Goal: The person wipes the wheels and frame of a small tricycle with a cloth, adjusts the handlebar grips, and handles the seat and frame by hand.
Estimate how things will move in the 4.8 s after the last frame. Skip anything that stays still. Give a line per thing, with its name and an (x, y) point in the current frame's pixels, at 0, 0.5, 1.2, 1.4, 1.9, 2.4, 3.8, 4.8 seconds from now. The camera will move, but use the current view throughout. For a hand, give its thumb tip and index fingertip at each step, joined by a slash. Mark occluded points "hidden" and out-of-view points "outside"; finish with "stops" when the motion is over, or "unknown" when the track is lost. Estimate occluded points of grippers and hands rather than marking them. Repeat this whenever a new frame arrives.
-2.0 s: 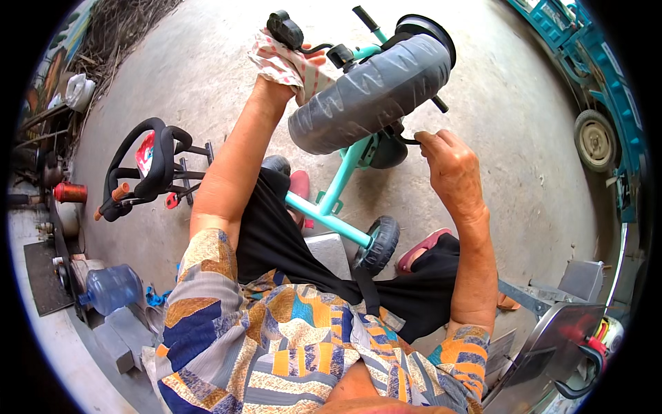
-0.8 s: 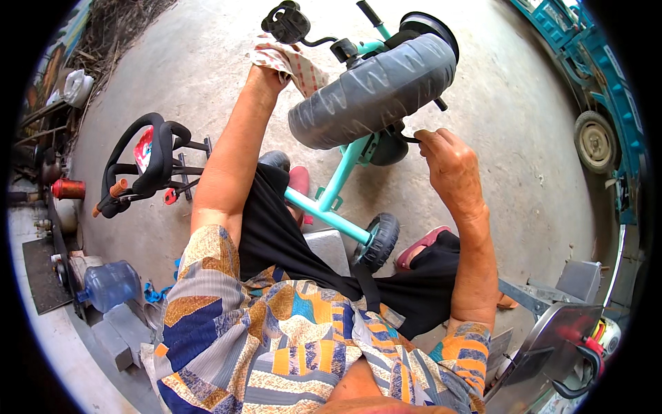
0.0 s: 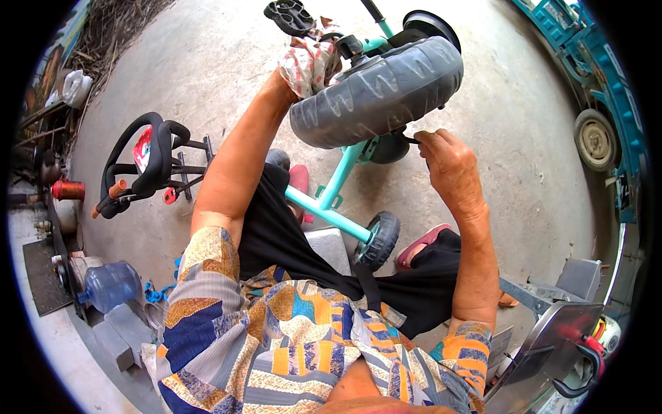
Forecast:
small teal tricycle: (355, 150) (354, 150) (368, 135) (371, 134) (384, 143) stops
white cloth with red pattern: (309, 62) (327, 58) (324, 51) (299, 60) (313, 139) (373, 164) (381, 208) (389, 213)
left hand: (335, 59)/(338, 52) (335, 47)/(334, 34) (357, 70)/(366, 35) (350, 81)/(367, 48) (323, 114)/(328, 106) (376, 189)/(388, 180) (381, 198)/(385, 201) (379, 200)/(386, 203)
right hand: (424, 149)/(421, 139) (424, 148)/(422, 139) (425, 143)/(420, 138) (424, 140)/(421, 134) (447, 144)/(457, 136) (464, 188)/(467, 175) (407, 199)/(404, 190) (398, 193)/(394, 186)

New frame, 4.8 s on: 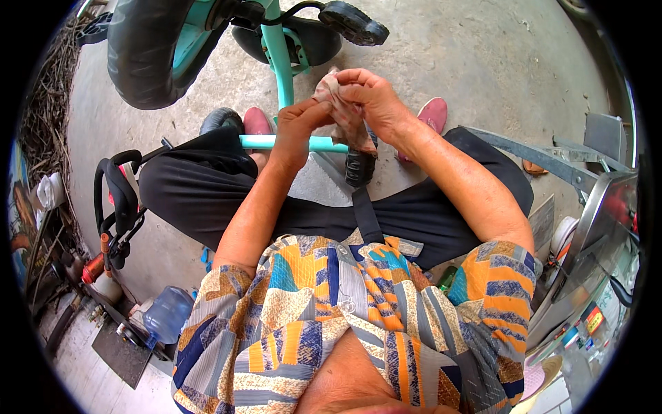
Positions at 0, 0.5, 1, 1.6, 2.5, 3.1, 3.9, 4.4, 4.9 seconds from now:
white cloth with red pattern: (343, 112) (327, 91) (312, 75) (258, 18) (273, 10) (282, 84) (284, 128) (270, 50) (283, 54)
left hand: (324, 103)/(335, 103) (305, 91)/(305, 74) (273, 70)/(279, 58) (267, 12)/(261, 3) (277, 10)/(277, 5) (283, 90)/(281, 93) (284, 126)/(271, 128) (260, 42)/(256, 45) (275, 57)/(271, 59)
right hand: (340, 85)/(334, 80) (349, 79)/(345, 74) (334, 81)/(330, 78) (347, 84)/(340, 83) (359, 103)/(350, 100) (343, 133)/(337, 136) (369, 122)/(370, 120) (367, 150)/(366, 146) (370, 154)/(369, 150)

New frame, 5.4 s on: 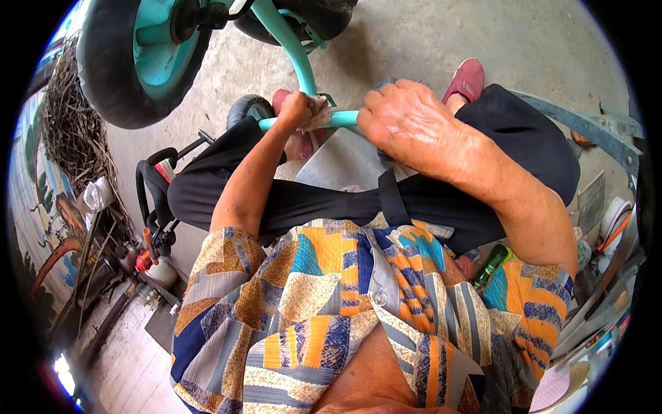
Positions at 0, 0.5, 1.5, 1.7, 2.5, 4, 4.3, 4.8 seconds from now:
small teal tricycle: (283, 36) (285, 39) (285, 39) (282, 33) (277, 20) (292, 6) (280, 4) outside
white cloth with red pattern: (317, 112) (313, 111) (306, 88) (307, 85) (307, 67) (362, 74) (334, 68) (310, 65)
left hand: (320, 101)/(308, 108) (347, 121)/(337, 120) (282, 85)/(280, 83) (294, 80)/(295, 71) (306, 68)/(300, 54) (356, 73)/(362, 70) (324, 51)/(330, 61) (288, 65)/(297, 62)
right hand: (381, 127)/(381, 125) (389, 104)/(382, 93) (392, 107)/(389, 100) (395, 113)/(393, 108) (408, 139)/(405, 131) (417, 65)/(410, 61) (390, 65)/(392, 60) (349, 46)/(348, 50)

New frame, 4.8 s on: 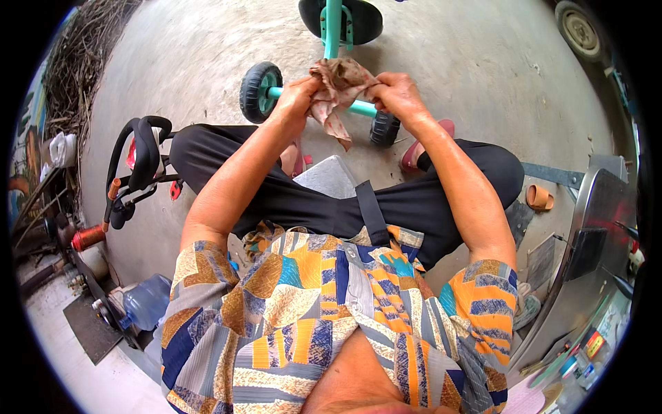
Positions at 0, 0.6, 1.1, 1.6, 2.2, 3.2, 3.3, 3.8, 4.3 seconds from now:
small teal tricycle: (333, 23) (333, 23) (331, 24) (336, 35) (339, 20) (340, 36) (350, 36) (324, 33) (332, 31)
white cloth with red pattern: (337, 91) (348, 80) (366, 67) (344, 70) (321, 83) (270, 78) (282, 74) (267, 109) (278, 121)
left hand: (320, 84)/(328, 84) (343, 59)/(350, 55) (282, 84)/(276, 79) (263, 112)/(257, 111) (275, 131)/(259, 127) (314, 97)/(308, 83) (311, 90)/(305, 77) (316, 88)/(310, 80) (328, 117)/(317, 107)
right hand: (373, 87)/(370, 90) (375, 46)/(368, 53) (382, 36)/(380, 38) (351, 50)/(347, 54) (324, 72)/(322, 72) (276, 83)/(279, 76) (281, 74)/(287, 70) (268, 124)/(262, 120) (280, 138)/(269, 136)

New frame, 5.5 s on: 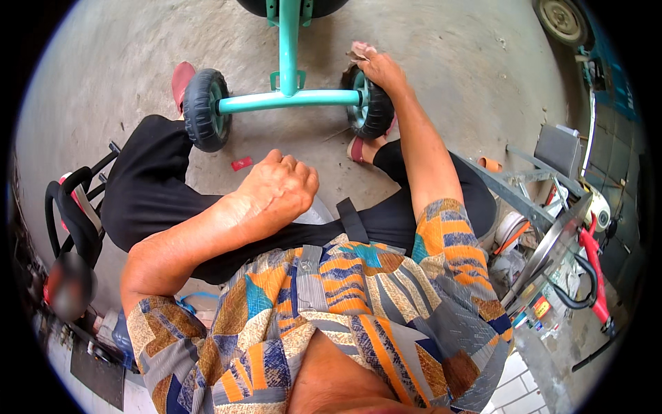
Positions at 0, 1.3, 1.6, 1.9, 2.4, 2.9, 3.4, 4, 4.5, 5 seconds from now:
small teal tricycle: (290, 21) outside outside outside outside (293, 12) (289, 19) (285, 20) (288, 8) outside
white cloth with red pattern: (361, 52) (377, 86) (378, 106) (368, 126) (364, 138) (371, 85) (373, 70) (382, 95) (360, 129) (352, 133)
left hand: (291, 194)/(300, 176) (292, 190)/(305, 174) (285, 196)/(302, 175) (280, 197)/(300, 171) (283, 187)/(304, 159) (287, 179)/(300, 159) (287, 174)/(290, 165) (297, 132)/(303, 117) (283, 135)/(293, 113) (282, 132)/(294, 115)
right hand: (362, 63)/(362, 54) (377, 99)/(392, 94) (365, 119)/(375, 124) (355, 129)/(362, 130) (356, 137)/(360, 128) (377, 112)/(391, 88) (380, 65)/(385, 66) (383, 101)/(394, 101) (383, 124)/(358, 118) (379, 126)/(350, 118)

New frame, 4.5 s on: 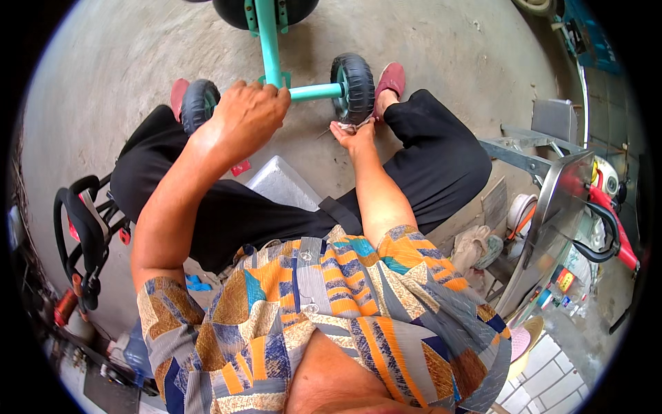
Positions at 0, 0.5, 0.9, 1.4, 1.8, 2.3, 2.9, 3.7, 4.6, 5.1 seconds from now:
small teal tricycle: (266, 19) (261, 12) (263, 10) outside outside outside outside outside outside outside
white cloth with red pattern: (352, 126) (345, 131) (363, 116) (369, 19) outside outside outside outside (275, 26) (274, 11)
left hand: (268, 121)/(275, 99) (268, 118)/(277, 101) (283, 109)/(289, 99) (288, 49)/(278, 34) outside outside outside outside (293, 35)/(290, 31) (230, 32)/(243, 27)
right hand: (373, 117)/(349, 116) (370, 121)/(341, 117) (375, 105)/(359, 112) (389, 19)/(392, 11) outside outside outside outside (287, 52)/(284, 39) (293, 23)/(293, 27)

